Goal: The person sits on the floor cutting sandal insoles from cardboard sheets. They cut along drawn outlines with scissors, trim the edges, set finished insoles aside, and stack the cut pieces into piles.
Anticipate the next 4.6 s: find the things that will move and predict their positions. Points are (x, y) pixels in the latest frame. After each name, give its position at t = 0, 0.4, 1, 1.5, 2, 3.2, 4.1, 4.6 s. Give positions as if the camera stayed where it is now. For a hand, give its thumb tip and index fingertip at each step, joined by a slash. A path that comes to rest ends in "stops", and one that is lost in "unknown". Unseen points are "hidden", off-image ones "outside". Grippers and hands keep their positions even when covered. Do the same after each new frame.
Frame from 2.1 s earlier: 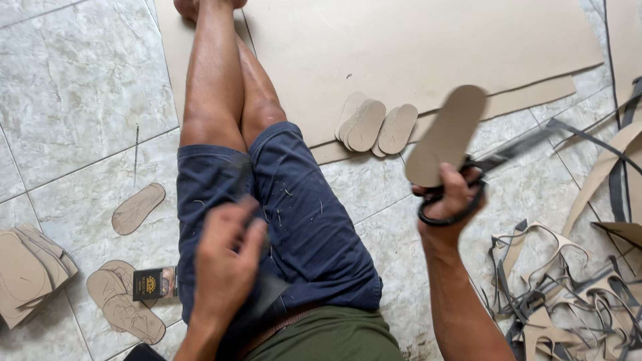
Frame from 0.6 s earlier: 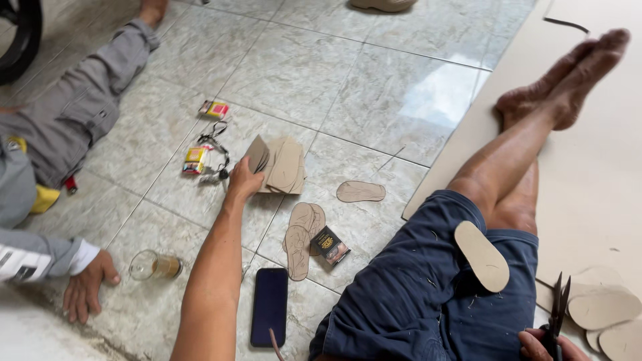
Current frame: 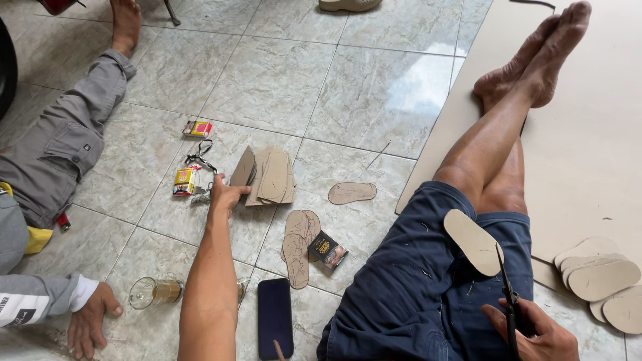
black scissors: (510, 298) (503, 303) (488, 310) (479, 337) (481, 345) (460, 332) (474, 338) (467, 342)
wide cardboard piece with insole outline: (242, 170) (249, 166) (470, 301) (519, 315) (509, 313) (460, 281) (478, 296) (451, 286)
left hand: (257, 183)/(224, 166) (262, 166)/(252, 161) (432, 300)/(436, 289) (436, 308)/(439, 288) (438, 315)/(442, 296) (456, 326)/(444, 301) (443, 308)/(448, 312) (426, 308)/(429, 304)
right hand: (486, 314)/(506, 305) (479, 322)/(494, 312) (456, 336)/(452, 325) outside/(452, 304) outside/(446, 321) outside/(438, 342) outside/(443, 336) outside/(440, 347)

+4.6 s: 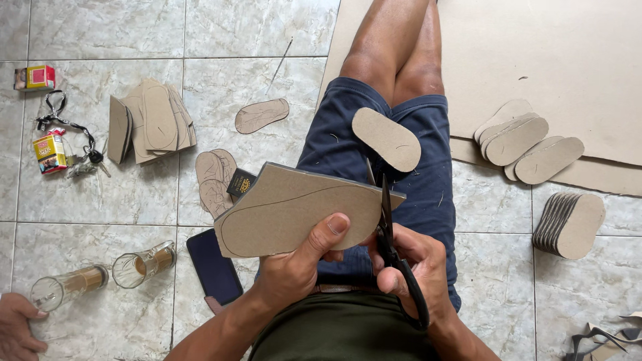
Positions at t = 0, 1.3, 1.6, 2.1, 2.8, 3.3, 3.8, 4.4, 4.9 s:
black scissors: (385, 239) (378, 246) (379, 251) (378, 250) (390, 263) (390, 259) (393, 256) (390, 235) (392, 248)
wide cardboard piece with insole outline: (301, 213) (294, 189) (302, 190) (315, 196) (334, 215) (344, 237) (348, 242) (364, 269) (355, 285)
left hand: (336, 222)/(343, 215) (303, 199)/(314, 195) (308, 200)/(319, 196) (319, 209)/(330, 208) (338, 221)/(346, 223) (337, 226)/(351, 219) (333, 208)/(346, 204) (349, 227)/(356, 227) (354, 233)/(355, 241)
right hand: (382, 279)/(367, 248) (378, 295)/(364, 260) (381, 302)/(365, 267) (376, 307)/(370, 274) (364, 283)/(370, 273) (361, 283)/(361, 245) (364, 275)/(366, 253) (368, 281)/(365, 241) (371, 273)/(365, 239)

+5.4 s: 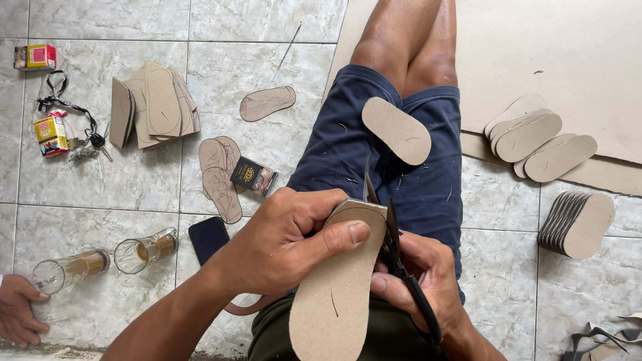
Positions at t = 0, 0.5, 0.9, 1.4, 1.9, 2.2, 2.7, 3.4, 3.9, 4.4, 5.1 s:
black scissors: (390, 246) (379, 239) (394, 227) (396, 233) (392, 232) (389, 234) (384, 242) (387, 249) (443, 246) (429, 218) (442, 211)
wide cardboard piece with insole outline: (338, 283) (299, 267) (312, 216) (310, 228) (303, 226) (299, 221) (292, 203) (301, 197) (378, 233) (370, 200) (386, 213)
thin cardboard offcut strip: hidden (369, 167) (391, 138) (379, 151) (356, 125) (379, 145) (360, 141) (364, 199) (350, 165) hidden hidden
left hand: (362, 233)/(357, 249) (339, 210)/(342, 224) (351, 200)/(363, 214) (351, 220)/(363, 224) (345, 223)/(353, 221) (340, 228)/(347, 226) (336, 227)/(339, 223) (334, 224)/(315, 238) (353, 216)/(353, 169) (358, 220)/(368, 206) (371, 222)/(404, 217)
right hand: (368, 273)/(373, 245) (372, 284)/(369, 262) (384, 267)/(374, 233) (395, 279)/(375, 238) (397, 282)/(370, 231) (397, 288)/(369, 234) (390, 300)/(365, 255) (376, 299)/(391, 274) (392, 268)/(391, 247) (400, 241)/(392, 233) (415, 241)/(403, 232)

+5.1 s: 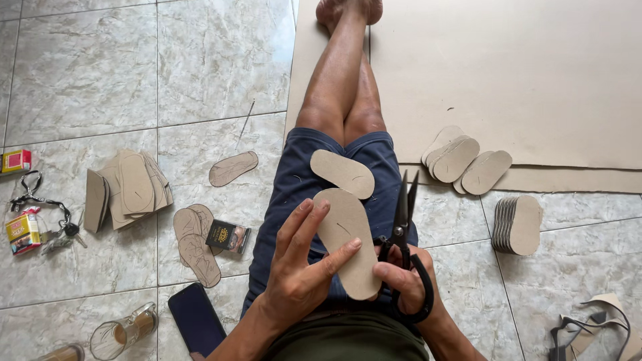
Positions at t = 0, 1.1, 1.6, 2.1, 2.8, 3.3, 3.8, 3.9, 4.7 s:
black scissors: (399, 233) (481, 199) (446, 200) (388, 183) (438, 198) (382, 198) (384, 193) (383, 189) (371, 191)
cut cardboard insole: (342, 173) (342, 173) (342, 173) (345, 181) (458, 156) stops
wide cardboard piece with insole outline: (347, 243) (466, 159) (457, 159) (457, 159) hidden hidden hidden hidden hidden
narrow cardboard piece with insole outline: (95, 201) (95, 201) (95, 201) (95, 201) (95, 201) (95, 201) (96, 188) (97, 187) (102, 186)
left hand: (335, 253)/(359, 241) (328, 258)/(335, 243) (458, 298)/(476, 279) (332, 241)/(344, 234) (339, 228)/(351, 222) (212, 187)/(216, 177) (111, 189)/(70, 169) (117, 192)/(76, 168) (141, 175)/(94, 165)
right hand: (381, 264)/(372, 259) (462, 193)/(459, 199) (420, 207)/(422, 210) (368, 182)/(378, 176) (423, 202)/(422, 212) (368, 216)/(369, 202) (375, 207)/(374, 205) (372, 208)/(372, 206) (359, 209)/(361, 205)

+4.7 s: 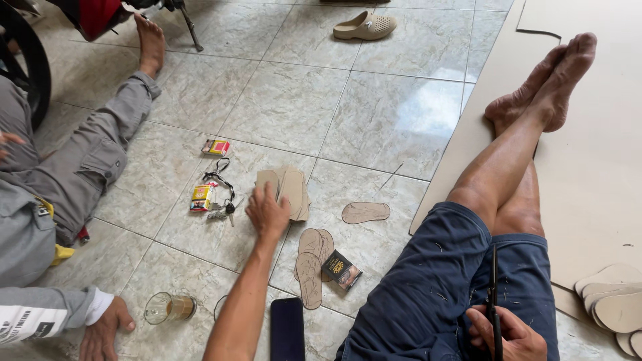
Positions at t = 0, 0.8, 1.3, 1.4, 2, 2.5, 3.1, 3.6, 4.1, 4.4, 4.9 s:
black scissors: (493, 299) (481, 305) (502, 342) (496, 347) outside outside outside outside outside outside outside
narrow cardboard piece with insole outline: (267, 188) (404, 256) (460, 287) (464, 289) outside outside outside outside (403, 350) (407, 317) (407, 321)
left hand: (292, 190)/(267, 170) (401, 260)/(392, 235) (450, 269)/(457, 256) (448, 261)/(457, 253) (477, 322)/(489, 320) (471, 326)/(484, 326) (469, 349)/(469, 359) (466, 348)/outside (459, 321)/(451, 344) (467, 340)/(477, 343) (457, 341)/(460, 330)
right hand: (472, 313)/(474, 309) (461, 319)/(459, 313) outside/(468, 360) outside outside/(467, 325) outside/(459, 355) outside/(461, 351) outside outside outside outside

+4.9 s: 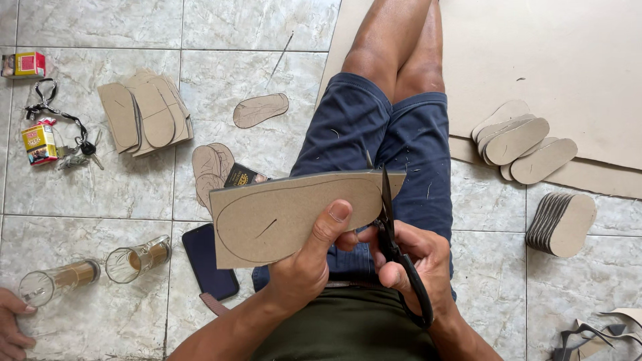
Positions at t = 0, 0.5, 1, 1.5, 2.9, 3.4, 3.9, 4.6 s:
black scissors: (386, 227) (385, 229) (383, 234) (380, 244) (390, 254) (396, 252) (390, 255) (383, 252)
narrow cardboard piece with insole outline: (299, 218) (298, 216) (294, 197) (293, 192) (333, 220) (353, 241) (351, 260) (339, 275)
left hand: (350, 221)/(356, 207) (340, 217)/(347, 221) (342, 215)/(340, 228) (338, 223)/(340, 231) (342, 226)/(349, 240) (341, 221)/(355, 221) (341, 230)/(354, 237) (341, 241)/(352, 247)
right hand: (383, 274)/(364, 239) (390, 278)/(364, 229) (385, 283)/(372, 253) (393, 294)/(362, 242) (366, 275)/(367, 261) (370, 270)/(372, 239) (370, 270)/(363, 246) (373, 279)/(364, 241)

